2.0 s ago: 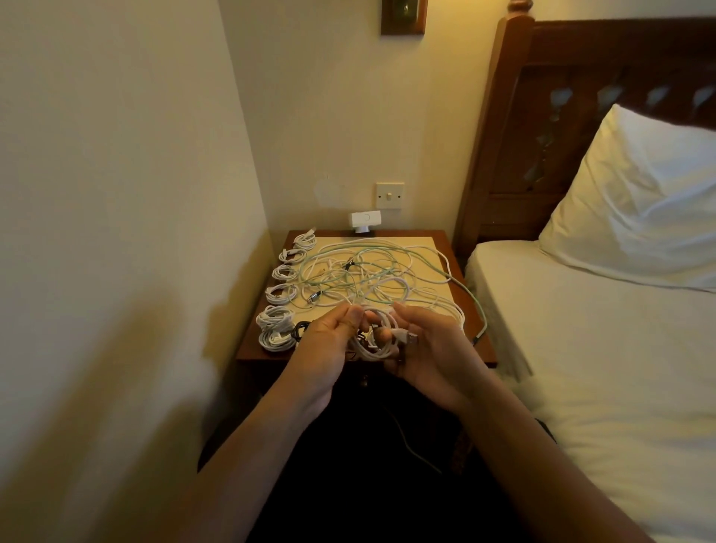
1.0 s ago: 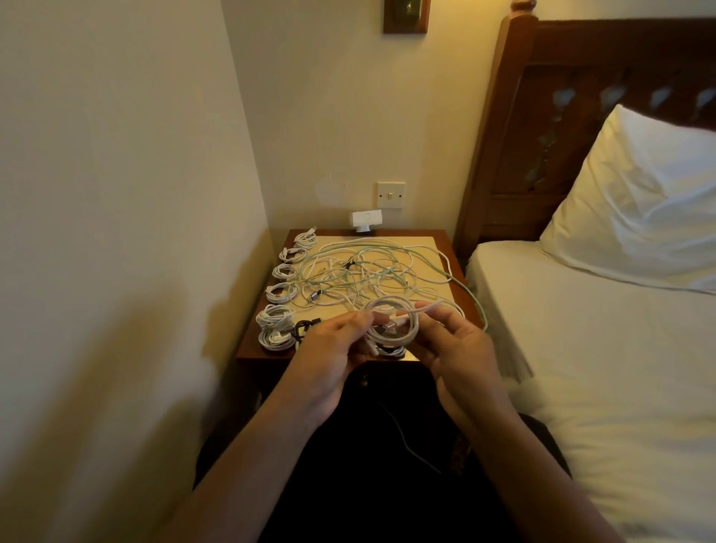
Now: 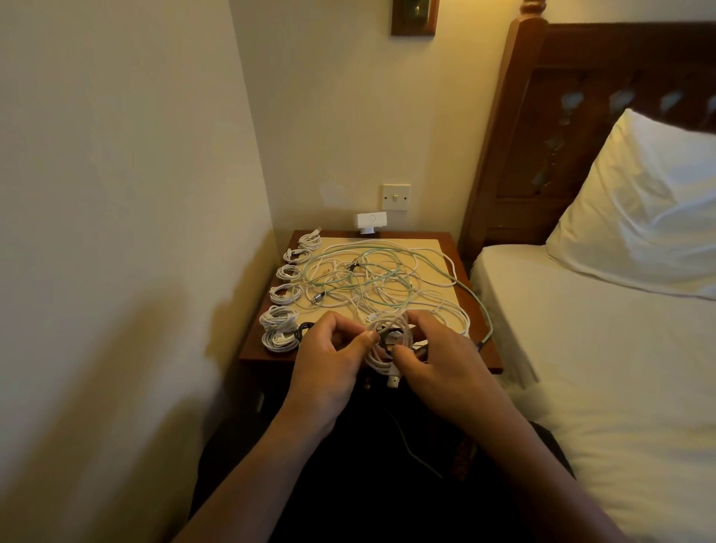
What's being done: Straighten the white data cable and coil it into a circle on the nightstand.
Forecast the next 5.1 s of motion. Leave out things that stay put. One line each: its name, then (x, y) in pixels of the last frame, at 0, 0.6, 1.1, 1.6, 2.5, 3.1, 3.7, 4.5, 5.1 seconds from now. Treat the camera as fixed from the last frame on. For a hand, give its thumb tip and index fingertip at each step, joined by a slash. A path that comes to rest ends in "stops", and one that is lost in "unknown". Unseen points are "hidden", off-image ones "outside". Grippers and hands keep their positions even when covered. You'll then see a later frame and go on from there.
white data cable: (388, 345) (367, 349) (374, 344) (388, 354) (381, 382) (377, 376) (346, 345) (332, 322) (332, 322)
off-white data cable: hidden hidden hidden hidden hidden hidden hidden (345, 269) (354, 149)
left hand: (374, 332)/(366, 333) (363, 339)/(354, 328) (358, 319)/(363, 315) (376, 338)/(377, 329) (378, 382)/(375, 366) (365, 360)/(375, 356) (333, 333)/(329, 323) (309, 314)/(312, 305) (311, 178)/(294, 152)
right hand: (390, 340)/(393, 311) (403, 360)/(384, 318) (404, 345)/(399, 325) (406, 354)/(399, 340) (394, 379)/(378, 335) (396, 369)/(382, 338) (358, 328)/(347, 314) (335, 277)/(343, 261) (369, 123)/(367, 122)

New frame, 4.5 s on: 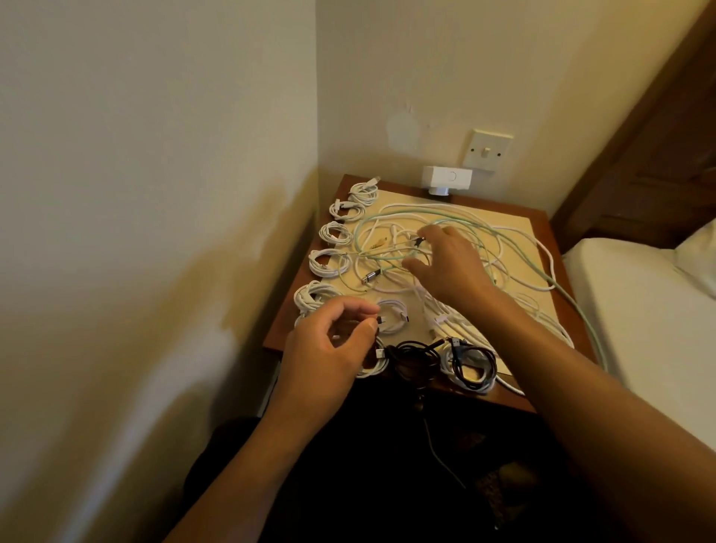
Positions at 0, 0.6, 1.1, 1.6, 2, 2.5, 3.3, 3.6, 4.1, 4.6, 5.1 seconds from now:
off-white data cable: (418, 249) (527, 53) hidden outside (680, 215) outside (690, 412) outside outside (471, 480) (557, 486)
left hand: (373, 321)/(379, 311) (438, 101)/(416, 41) outside outside (307, 53)/(324, 87) outside/(655, 286) (415, 280)/(413, 295) (559, 432)/(589, 440) (572, 453)/(587, 474) (462, 343)/(496, 365) (560, 496)/outside
right hand: (403, 259)/(415, 237) outside unknown

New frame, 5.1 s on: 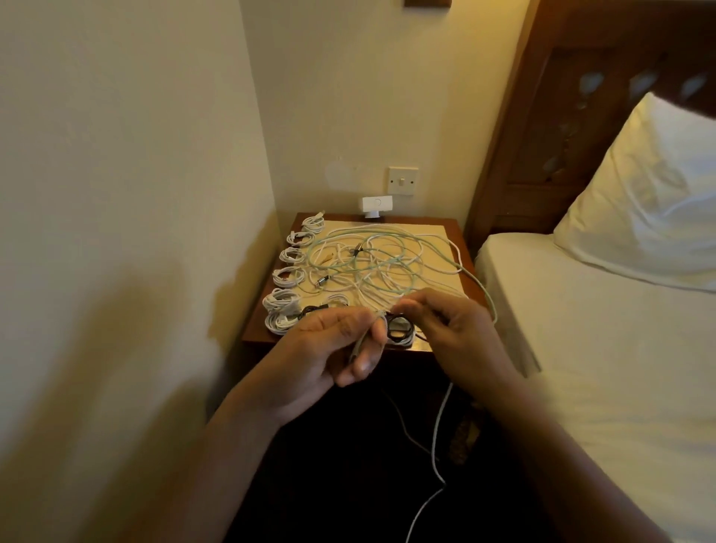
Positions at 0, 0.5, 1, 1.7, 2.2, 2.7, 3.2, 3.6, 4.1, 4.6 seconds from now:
off-white data cable: (386, 325) (388, 314) (381, 306) (332, 291) (270, 245) (329, 259) (357, 291) (318, 261) (399, 322) (371, 324)
left hand: (370, 312)/(389, 339) (385, 307)/(403, 310) (371, 285)/(403, 284) (311, 279)/(321, 302) (222, 222)/(225, 223) (304, 232)/(317, 247) (340, 261)/(351, 283) (289, 235)/(296, 248) (384, 285)/(395, 306) (374, 305)/(392, 303)
right hand: (403, 304)/(394, 308) (366, 362)/(363, 366) (406, 315)/(392, 315) (457, 289)/(437, 294) (500, 366)/(486, 375) (499, 413)/(478, 387) (416, 335)/(400, 344) (489, 381)/(482, 379) (426, 351)/(397, 317) (378, 381)/(359, 385)

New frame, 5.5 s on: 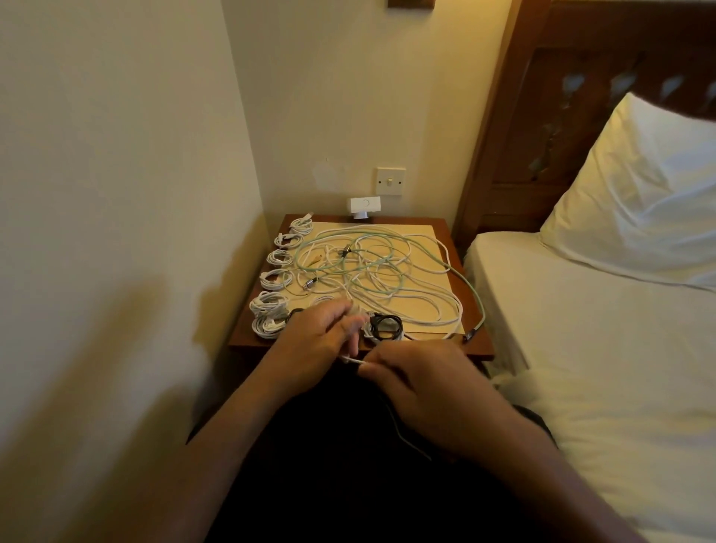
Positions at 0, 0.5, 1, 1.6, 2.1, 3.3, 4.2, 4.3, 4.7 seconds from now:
off-white data cable: (351, 336) (373, 365) (377, 354) (386, 362) (348, 341) (377, 372) (386, 371) (388, 370) (375, 365)
left hand: (360, 313)/(365, 330) (359, 340)/(382, 355) (356, 333)/(385, 347) (373, 346)/(384, 344) (326, 321)/(340, 332) (352, 352)/(364, 347) (379, 378)/(387, 382) (377, 376)/(389, 377) (362, 351)/(373, 364)
right hand: (360, 363)/(360, 374) (379, 368)/(368, 366) (395, 349)/(387, 341) (372, 368)/(371, 356) (409, 362)/(395, 359) (390, 375)/(378, 383) (405, 357)/(395, 346) (404, 357)/(391, 348) (382, 377)/(377, 355)

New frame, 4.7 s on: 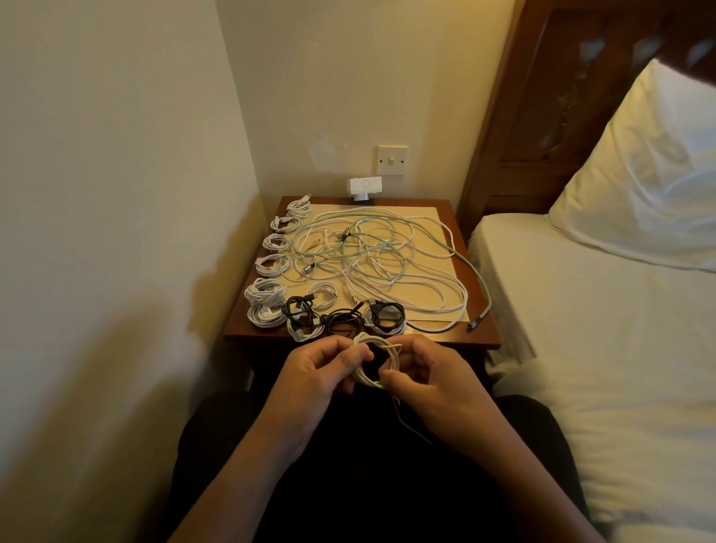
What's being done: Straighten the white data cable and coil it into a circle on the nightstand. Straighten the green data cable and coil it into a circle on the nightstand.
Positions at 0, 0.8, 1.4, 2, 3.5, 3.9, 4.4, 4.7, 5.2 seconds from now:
off-white data cable: (376, 360) (367, 361) (368, 347) (347, 307) stops
pale gray-green data cable: hidden hidden hidden hidden (386, 95) outside (483, 62) (518, 74) (462, 185)
left hand: (362, 346)/(374, 358) (353, 359)/(362, 373) (355, 347)/(356, 334) (334, 301)/(331, 289) (314, 184)/(307, 161) (379, 80)/(347, 60) outside/(467, 3) (411, 51)/(417, 74) (204, 133)/(225, 150)
right hand: (383, 371)/(378, 348) (387, 357)/(379, 326) (381, 346)/(380, 324) (365, 297)/(363, 291) (390, 76)/(380, 70) outside (526, 117)/(479, 47) (496, 40)/(471, 74) (548, 195)/(530, 214)

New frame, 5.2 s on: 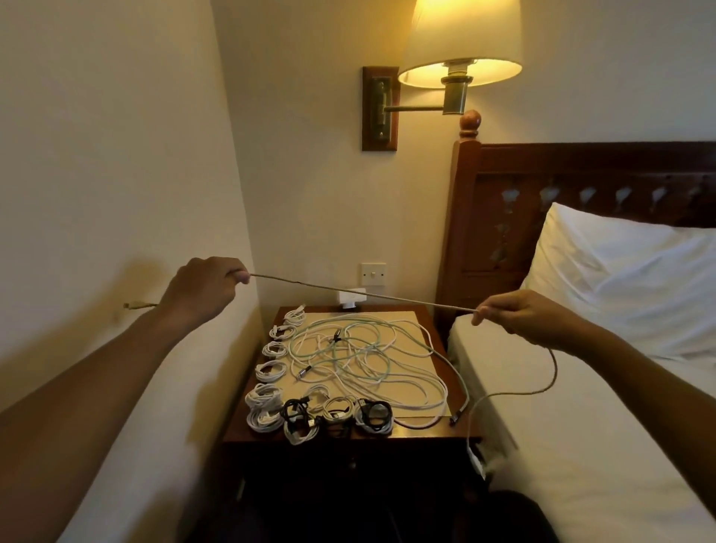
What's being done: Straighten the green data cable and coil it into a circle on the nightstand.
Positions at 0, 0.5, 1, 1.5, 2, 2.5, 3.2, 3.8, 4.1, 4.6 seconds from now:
pale gray-green data cable: (420, 302) (449, 356) (390, 327) (386, 334) (382, 333) (374, 347) (380, 348) (352, 375) (415, 428) (345, 360)
left hand: (234, 273)/(247, 283) (314, 310)/(312, 336) (359, 314)/(354, 319) (365, 330)/(357, 364) (355, 357)/(355, 366) (318, 332)/(327, 344) (341, 354)/(339, 378) (337, 309)/(354, 309) (358, 342)/(370, 367) (326, 289)/(351, 295)
right hand: (481, 307)/(471, 321) (512, 381)/(509, 378) (394, 336)/(380, 347) (403, 332)/(390, 328) (399, 322)/(389, 334) (392, 343)/(384, 350) (392, 341)/(385, 341) (350, 390)/(339, 383) (359, 346)/(367, 366) (353, 386)/(342, 406)

